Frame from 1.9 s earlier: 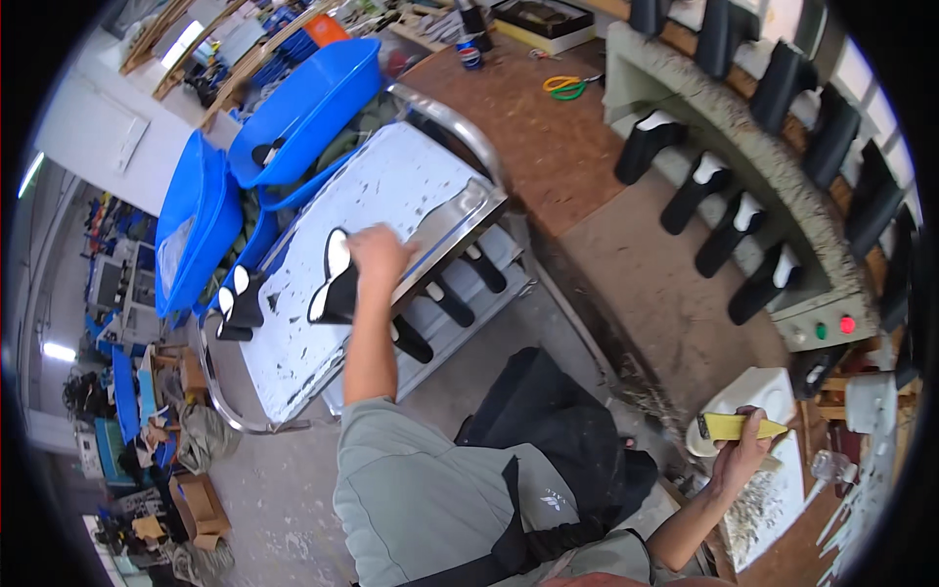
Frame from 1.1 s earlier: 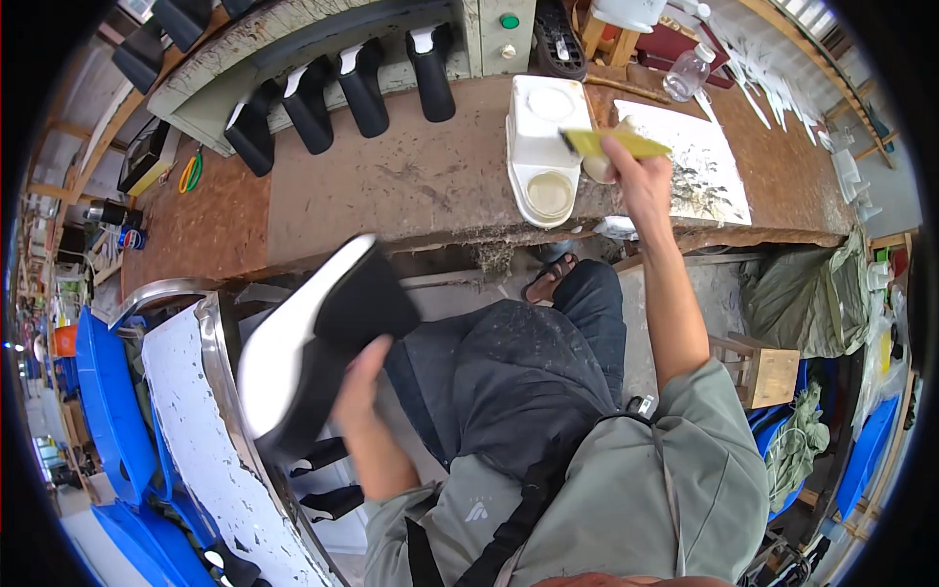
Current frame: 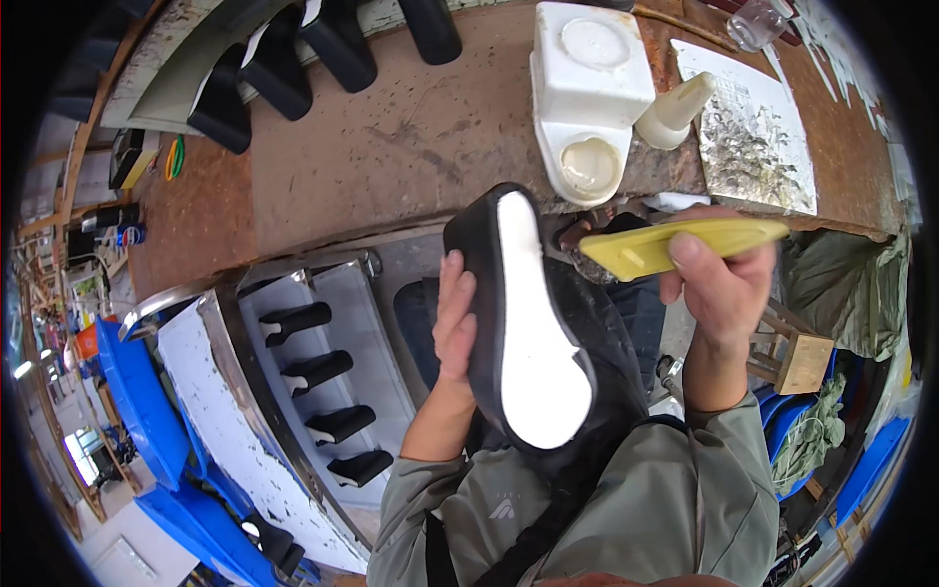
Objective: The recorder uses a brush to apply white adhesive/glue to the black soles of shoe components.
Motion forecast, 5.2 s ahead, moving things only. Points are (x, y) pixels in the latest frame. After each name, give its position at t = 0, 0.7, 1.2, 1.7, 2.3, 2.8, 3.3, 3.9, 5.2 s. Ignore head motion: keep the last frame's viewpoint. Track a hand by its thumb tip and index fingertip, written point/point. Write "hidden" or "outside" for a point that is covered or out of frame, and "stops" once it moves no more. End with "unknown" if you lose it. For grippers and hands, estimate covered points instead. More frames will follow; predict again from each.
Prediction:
yellow glue brush: (675, 245) (672, 438) (639, 505) (624, 527) (618, 557) (618, 566) (686, 467) (597, 578) (661, 500)
black and white wedge sole: (525, 323) (529, 400) (525, 404) (535, 411) (547, 424) (557, 464) (487, 378) (499, 375) (522, 417)
left hand: (533, 308)/(468, 320) (526, 371)/(473, 419) (515, 371)/(461, 433) (519, 378)/(471, 401) (538, 401)/(504, 358) (567, 458)/(578, 397) (508, 451)/(507, 334) (540, 443)/(536, 395) (510, 482)/(533, 395)
right hand: (675, 240)/(666, 223) (648, 466)/(668, 411) (626, 518)/(635, 489) (612, 531)/(620, 518) (613, 555)/(609, 545) (615, 562)/(602, 556) (697, 482)/(686, 446) (593, 564)/(587, 566) (647, 528)/(656, 491)

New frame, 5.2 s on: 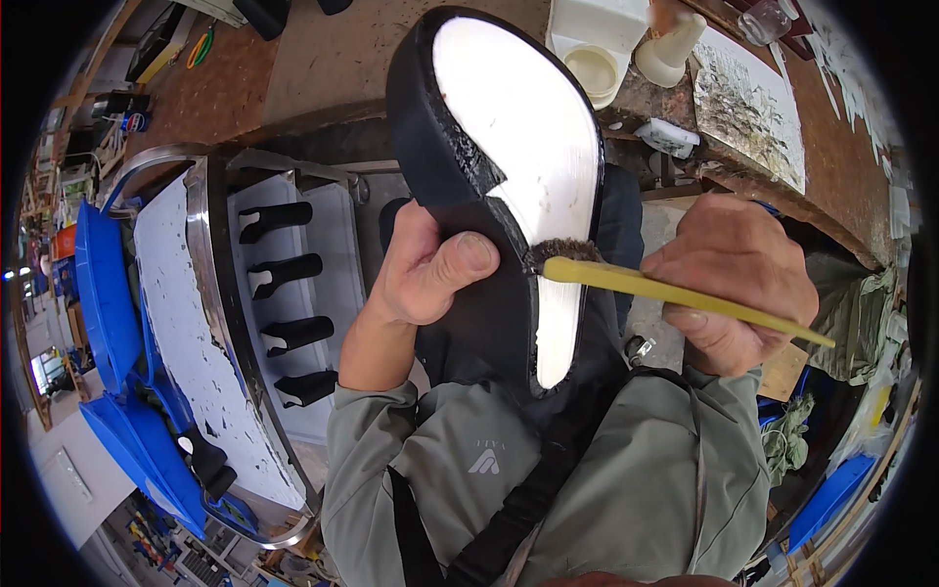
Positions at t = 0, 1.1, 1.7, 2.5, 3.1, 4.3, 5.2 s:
yellow glue brush: (678, 295) (670, 459) (684, 258) (513, 171) (546, 8) (460, 95) (426, 181)
black and white wedge sole: (506, 191) (436, 166) (468, 183) (433, 92) hidden hidden hidden
black and white wedge sole: (204, 455) (204, 455) (204, 455) (204, 455) (204, 455) (204, 455) (179, 299)
black and white wedge sole: (216, 481) (216, 481) (216, 481) (216, 481) (216, 481) (216, 481) (156, 326)
left hand: (484, 262)/(519, 190) (360, 179)/(408, 97) (453, 287)/(459, 143) (383, 101)/(438, 74) unknown
right hand: (662, 350)/(669, 281) (678, 424)/(674, 436) (654, 311)/(654, 239) (482, 134)/(492, 168) (474, 1)/(483, 6) (444, 66)/(450, 89) (399, 162)/(410, 172)

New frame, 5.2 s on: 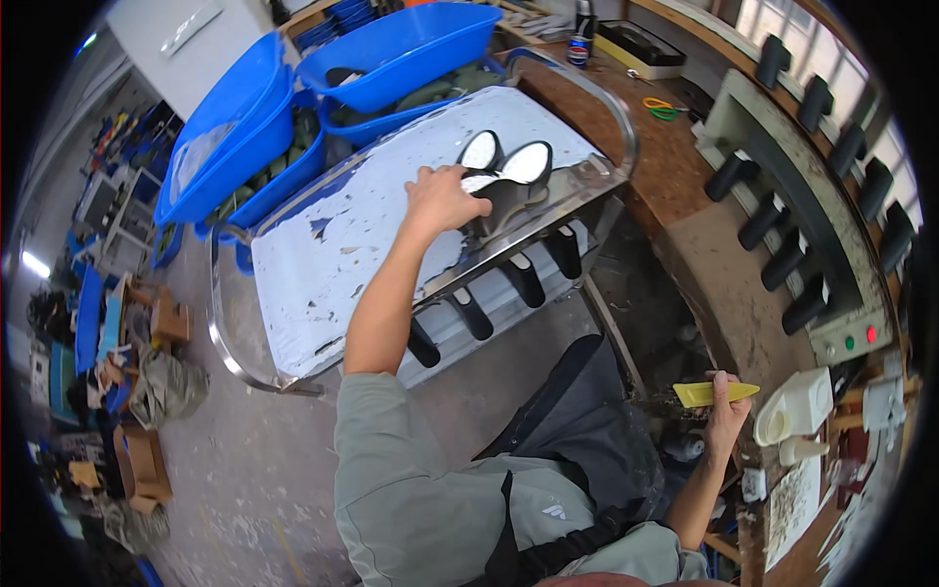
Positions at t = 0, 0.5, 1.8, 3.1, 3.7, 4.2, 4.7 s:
yellow glue brush: (712, 393) (760, 428) (773, 455) (787, 497) (795, 493) (822, 452) (825, 440)
black and white wedge sole: (511, 179) (515, 169) (712, 419) (722, 450) (720, 452) (711, 410) (690, 367)
black and white wedge sole: (478, 154) (500, 148) (502, 178) stops
left hand: (481, 212)/(463, 176) (504, 183)/(489, 163) (713, 424)/(730, 384) (712, 435)/(749, 422) (707, 439)/(728, 427) (719, 410)/(736, 381) (703, 400)/(713, 363)
right hand: (721, 375)/(708, 378) (769, 427)/(764, 419) (775, 450)/(771, 448) (783, 503)/(790, 491) (797, 493)/(799, 485) (827, 451)/(823, 446) (833, 438)/(821, 441)

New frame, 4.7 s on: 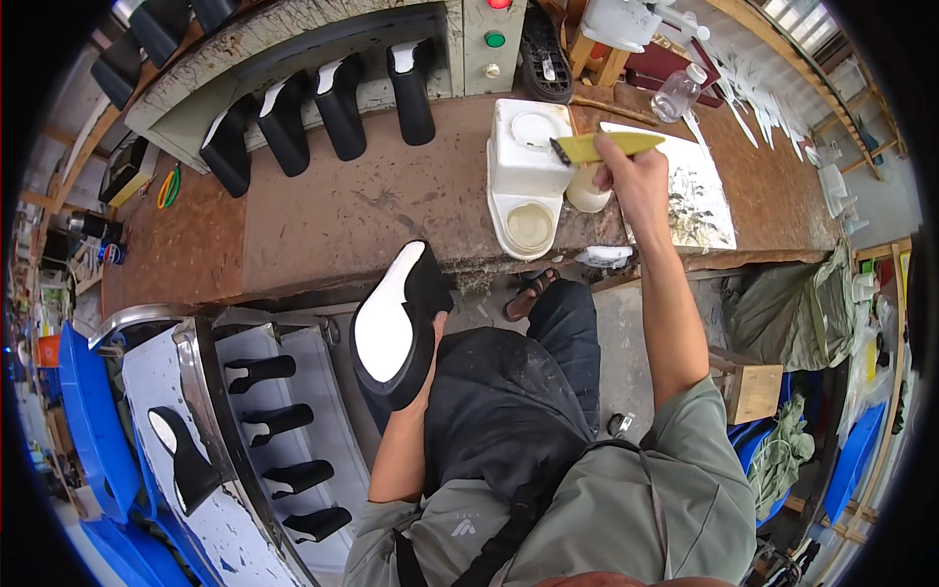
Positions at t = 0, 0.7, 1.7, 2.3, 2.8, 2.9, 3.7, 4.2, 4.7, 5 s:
yellow glue brush: (605, 147) (562, 235) (555, 435) (554, 507) (573, 533) (579, 533) (625, 494) (619, 492) (573, 234) (558, 234)
black and white wedge sole: (398, 323) (438, 337) (465, 389) (475, 429) (503, 453) (509, 456) (518, 455) (481, 421) (389, 332) (414, 316)
left hand: (445, 320)/(403, 292) (455, 323)/(392, 322) (439, 394)/(394, 370) (457, 411)/(406, 403) (494, 433)/(461, 383) (508, 444)/(481, 381) (531, 460)/(539, 402) (497, 409)/(501, 353) (356, 349)/(409, 291) (395, 333)/(428, 293)
right hand: (609, 135)/(602, 152) (550, 234)/(548, 232) (547, 447)/(549, 422) (546, 514)/(548, 496) (571, 538)/(562, 524) (579, 546)/(574, 523) (623, 512)/(613, 487) (621, 516)/(600, 502) (564, 236)/(562, 228) (547, 235)/(547, 231)

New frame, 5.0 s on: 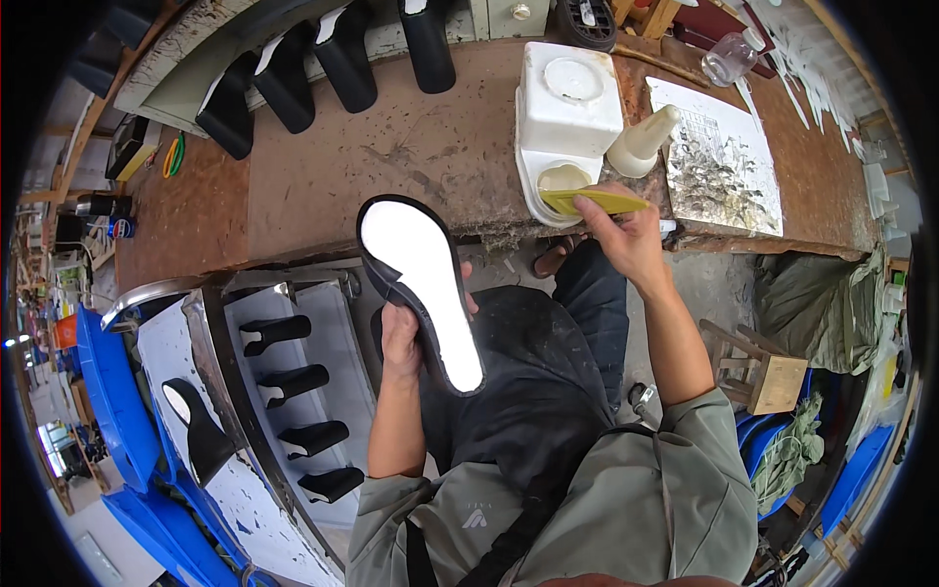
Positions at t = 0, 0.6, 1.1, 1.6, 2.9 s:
yellow glue brush: (594, 201) (592, 276) (614, 445) (616, 517) (658, 543)
black and white wedge sole: (425, 291) (495, 331) (499, 388) (470, 404) (425, 371)
left hand: (401, 313)/(443, 262) (485, 409)/(500, 356) (490, 464)/(509, 388) (470, 480)/(474, 397) (399, 443)/(388, 312)
right hand: (581, 202)/(581, 196) (583, 291)/(585, 252) (600, 480)/(610, 420) (616, 526)/(609, 504) (637, 559)/(648, 521)

